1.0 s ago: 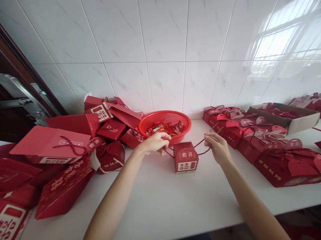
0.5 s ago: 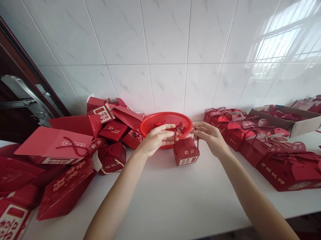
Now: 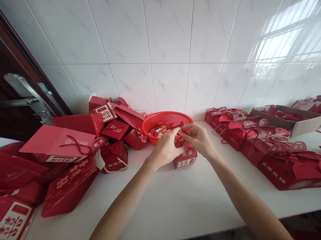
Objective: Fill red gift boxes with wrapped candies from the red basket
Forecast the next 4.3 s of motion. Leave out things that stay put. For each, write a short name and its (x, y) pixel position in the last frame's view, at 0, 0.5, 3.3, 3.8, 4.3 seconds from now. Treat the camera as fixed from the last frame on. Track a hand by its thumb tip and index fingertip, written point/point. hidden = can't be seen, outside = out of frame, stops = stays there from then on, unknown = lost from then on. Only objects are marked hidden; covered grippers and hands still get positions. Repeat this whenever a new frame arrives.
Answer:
small red gift box with cord handles: (185, 153) (193, 158) (270, 120) stops
red gift box with open flaps and cord: (60, 145) (60, 145) (60, 145) (71, 143) (166, 158)
left hand: (185, 147)/(183, 130) (191, 149)/(189, 148) (115, 129)/(113, 121) (63, 139)/(49, 139) (163, 144)/(161, 148)
right hand: (182, 135)/(181, 132) (189, 142)/(187, 136) (178, 176)/(175, 177) (178, 175)/(176, 177) (180, 161)/(177, 159)

